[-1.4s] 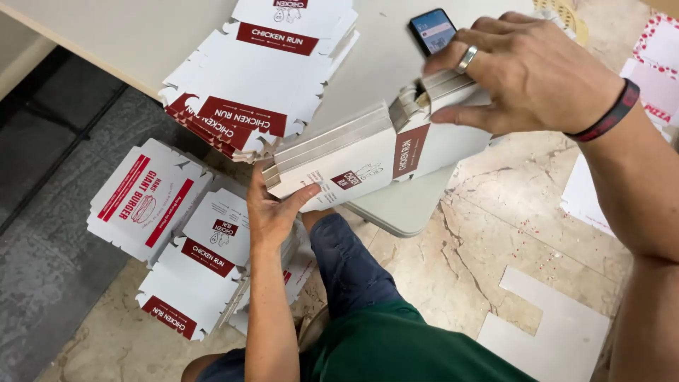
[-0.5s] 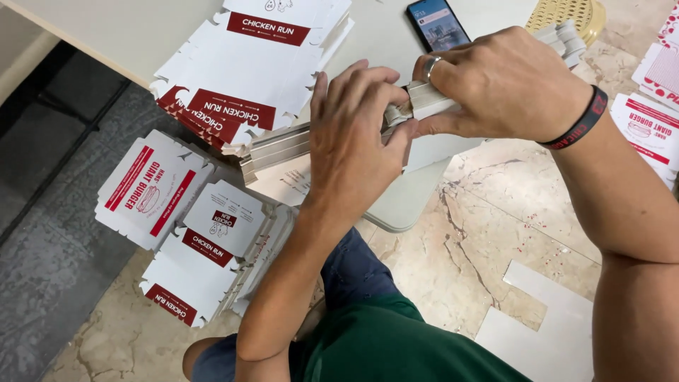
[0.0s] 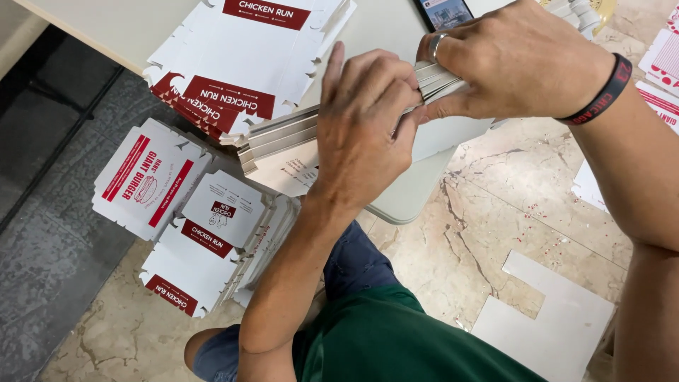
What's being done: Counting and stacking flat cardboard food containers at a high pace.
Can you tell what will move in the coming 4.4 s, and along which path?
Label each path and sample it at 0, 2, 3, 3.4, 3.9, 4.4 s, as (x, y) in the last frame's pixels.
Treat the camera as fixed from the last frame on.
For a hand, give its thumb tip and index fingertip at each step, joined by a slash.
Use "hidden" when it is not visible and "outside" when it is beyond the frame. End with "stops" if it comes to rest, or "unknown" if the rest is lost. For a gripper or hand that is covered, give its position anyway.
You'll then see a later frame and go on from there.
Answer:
stack of flat white and red Chicken Run box blanks: (419, 108) (409, 108) (405, 102) (418, 103) (413, 103) (410, 108)
left hand: (410, 108)/(411, 106) (399, 114)/(409, 105) (419, 124)/(414, 110) (419, 117)/(415, 102) (407, 119)/(416, 121) (401, 124)/(414, 120)
right hand: (417, 125)/(445, 56) (421, 109)/(421, 54) (429, 102)/(433, 134) (441, 81)/(457, 119) (435, 99)/(437, 134) (423, 114)/(420, 108)

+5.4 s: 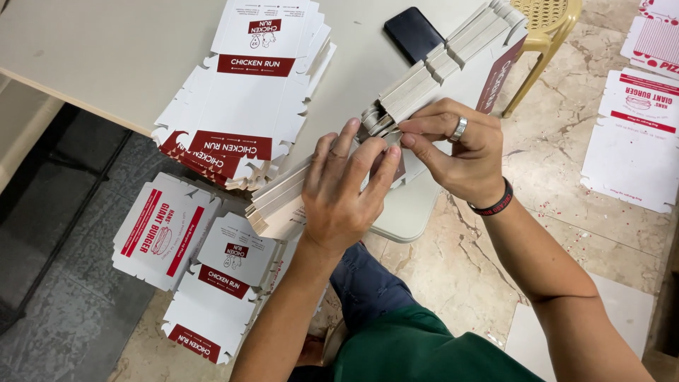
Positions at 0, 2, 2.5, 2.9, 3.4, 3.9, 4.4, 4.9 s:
stack of flat white and red Chicken Run box blanks: (393, 129) (392, 151) (383, 150) (382, 144) (396, 135) stops
left hand: (391, 151)/(397, 153) (402, 150)/(401, 162) (373, 157)/(389, 160) (380, 156)/(394, 161) (395, 155)/(399, 156) (387, 151)/(393, 147) (398, 158)/(396, 162) (401, 161)/(399, 159)

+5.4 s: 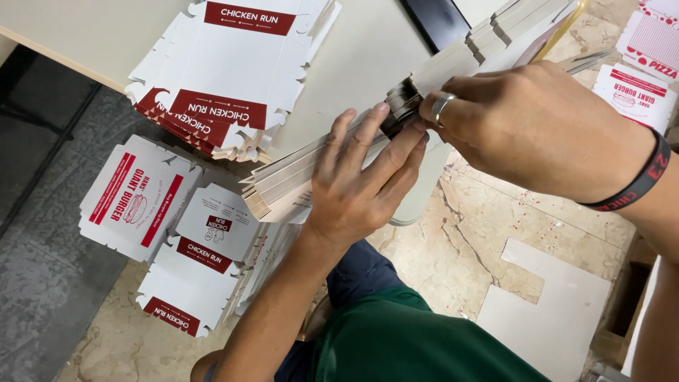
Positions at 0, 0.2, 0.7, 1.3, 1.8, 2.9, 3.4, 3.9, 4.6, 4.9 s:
stack of flat white and red Chicken Run box blanks: (416, 111) (412, 110) (413, 109) (413, 112) (414, 109) (419, 124) (415, 126) (413, 121) (406, 107) (412, 109)
left hand: (417, 144)/(420, 147) (414, 143)/(421, 138) (406, 126)/(409, 133) (411, 127)/(410, 135) (414, 134)/(417, 134) (406, 144)/(425, 145) (429, 148)/(426, 151) (417, 139)/(418, 142) (413, 127)/(410, 133) (417, 127)/(413, 138)
right hand: (448, 117)/(441, 110) (466, 115)/(454, 121) (425, 112)/(462, 105) (450, 92)/(468, 97) (447, 120)/(481, 110) (463, 118)/(472, 132) (453, 123)/(479, 130) (451, 117)/(432, 118) (434, 101)/(457, 115) (436, 108)/(477, 134)

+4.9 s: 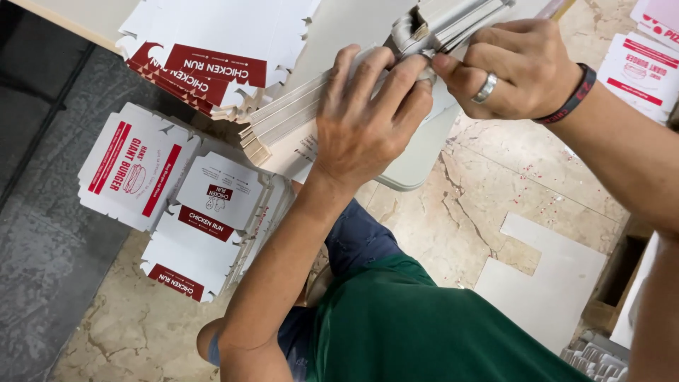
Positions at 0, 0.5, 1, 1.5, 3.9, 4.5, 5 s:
stack of flat white and red Chicken Run box blanks: (418, 55) (417, 50) (428, 61) (425, 70) (431, 55) stops
left hand: (423, 72)/(419, 85) (425, 74)/(422, 80) (433, 84)/(432, 86) (431, 90)/(433, 94) (422, 72)/(433, 74) (440, 84)/(444, 85) (429, 84)/(439, 86)
right hand: (443, 56)/(484, 84) (443, 55)/(485, 73) (465, 62)/(450, 69) (454, 74)/(465, 81) outside (495, 36)/(463, 52) (454, 69)/(468, 83)

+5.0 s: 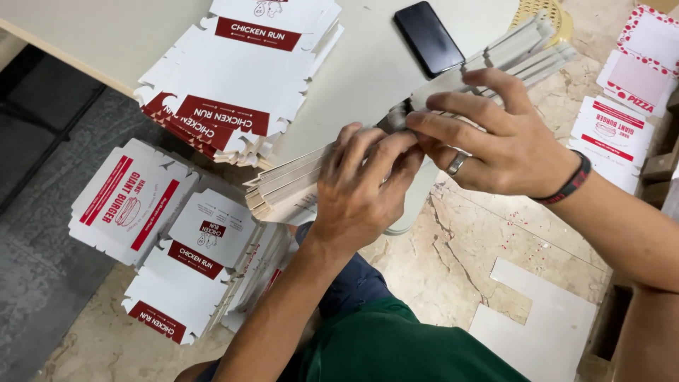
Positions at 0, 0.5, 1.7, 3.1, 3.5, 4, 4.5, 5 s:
stack of flat white and red Chicken Run box blanks: (412, 129) (404, 127) (400, 128) (415, 154) (420, 159) (424, 156) (427, 149) (408, 134)
left hand: (408, 151)/(416, 152) (402, 166)/(412, 143) (406, 149)/(401, 126) (428, 167)/(413, 134) (422, 165)/(417, 136) (417, 148)/(416, 121) (423, 151)/(418, 125) (304, 205)/(224, 151)
right hand: (428, 140)/(440, 151) (416, 107)/(452, 133) (421, 127)/(449, 130) (437, 139)/(461, 152) (449, 150)/(468, 156) (450, 141)/(440, 139) (523, 89)/(531, 67) (517, 73)/(512, 73)

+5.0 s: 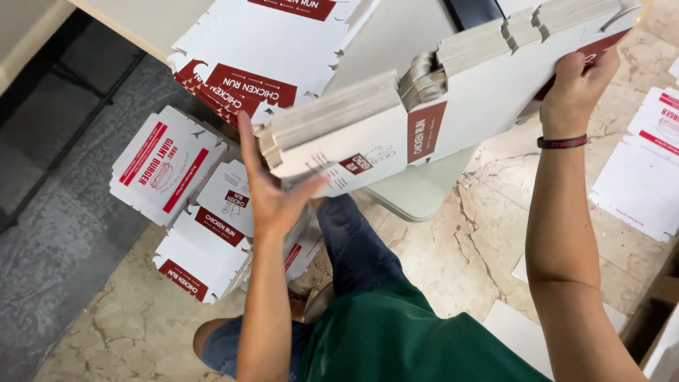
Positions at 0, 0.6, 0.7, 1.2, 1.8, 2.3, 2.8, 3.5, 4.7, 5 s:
stack of flat white and red Chicken Run box blanks: (440, 111) (473, 107) (476, 97) (338, 192) (252, 354) (278, 351) outside outside outside outside
left hand: (322, 177)/(247, 114) (350, 154)/(309, 115) (352, 152)/(316, 119) (231, 258)/(214, 236) outside outside/(258, 381) (202, 372)/(206, 379) outside outside outside
right hand: (576, 49)/(570, 49) (619, 68)/(603, 31) (619, 67)/(628, 27) (437, 109)/(464, 123) (251, 294)/(277, 266) (223, 321)/(251, 296) outside/(231, 339) outside/(235, 372) (267, 364)/(260, 371) (258, 350)/(234, 358)

